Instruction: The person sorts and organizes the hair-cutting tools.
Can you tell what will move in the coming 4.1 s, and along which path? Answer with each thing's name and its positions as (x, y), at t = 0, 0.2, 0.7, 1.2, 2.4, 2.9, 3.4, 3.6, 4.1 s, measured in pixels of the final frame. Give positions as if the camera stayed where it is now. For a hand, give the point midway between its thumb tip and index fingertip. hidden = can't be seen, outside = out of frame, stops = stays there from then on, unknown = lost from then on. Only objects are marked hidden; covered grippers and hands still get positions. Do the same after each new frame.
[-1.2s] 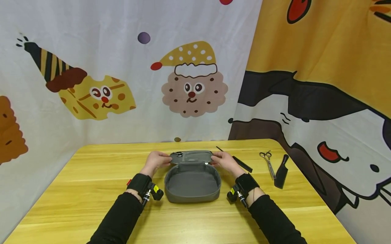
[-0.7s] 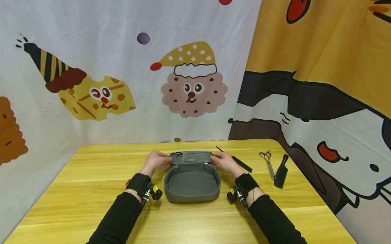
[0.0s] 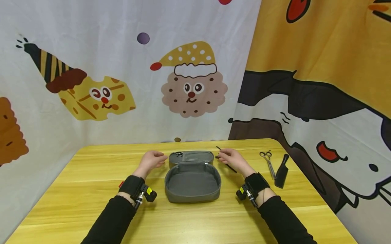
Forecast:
left hand: (166, 156) (165, 156) (165, 154) (165, 157) (174, 161) (177, 165) (179, 167) (181, 167) (184, 169)
right hand: (222, 153) (225, 152) (240, 149) (252, 151) (271, 161) (271, 164) stops

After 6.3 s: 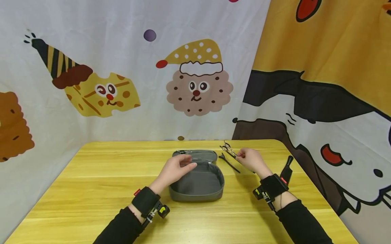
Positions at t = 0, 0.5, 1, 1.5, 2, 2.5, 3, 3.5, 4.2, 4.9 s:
silver thinning scissors: (234, 155) (224, 154) (212, 156) (204, 159) (201, 162) (201, 163) (200, 163) (198, 162) (186, 159) (171, 158)
left hand: (194, 162) (194, 157) (191, 156) (191, 156) (191, 160) (190, 160) (189, 161) (186, 161) (172, 158) (159, 158)
right hand: (239, 158) (229, 158) (218, 160) (210, 163) (207, 165) (207, 164) (206, 165) (206, 163) (218, 154) (221, 154)

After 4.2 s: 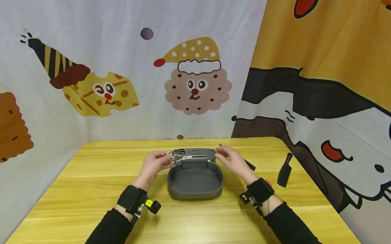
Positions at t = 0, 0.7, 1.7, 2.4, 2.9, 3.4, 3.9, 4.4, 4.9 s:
silver thinning scissors: (185, 158) (170, 157) (162, 158) stops
left hand: (171, 157) (158, 157) (149, 159) stops

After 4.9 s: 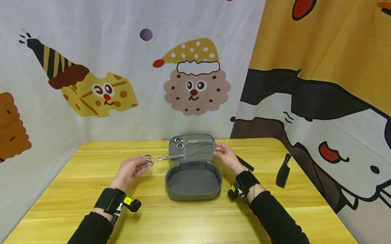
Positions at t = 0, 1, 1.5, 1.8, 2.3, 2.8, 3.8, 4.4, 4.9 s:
silver thinning scissors: (161, 159) (161, 157) (165, 157) (168, 156) (174, 157) (176, 157) (182, 157) (185, 157) (187, 156)
left hand: (148, 158) (149, 156) (153, 156) (156, 156) (162, 156) (164, 156) (169, 156) (172, 155) (174, 154)

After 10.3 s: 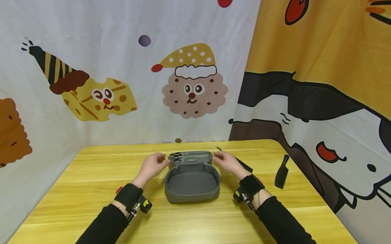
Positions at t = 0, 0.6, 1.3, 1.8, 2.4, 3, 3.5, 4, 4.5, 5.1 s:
left hand: (168, 159) (168, 158) (168, 161) (168, 166) (171, 169) (177, 171) unknown
right hand: (215, 156) (220, 156) (237, 155) (249, 158) (268, 162) (280, 164) (284, 165) (284, 167) stops

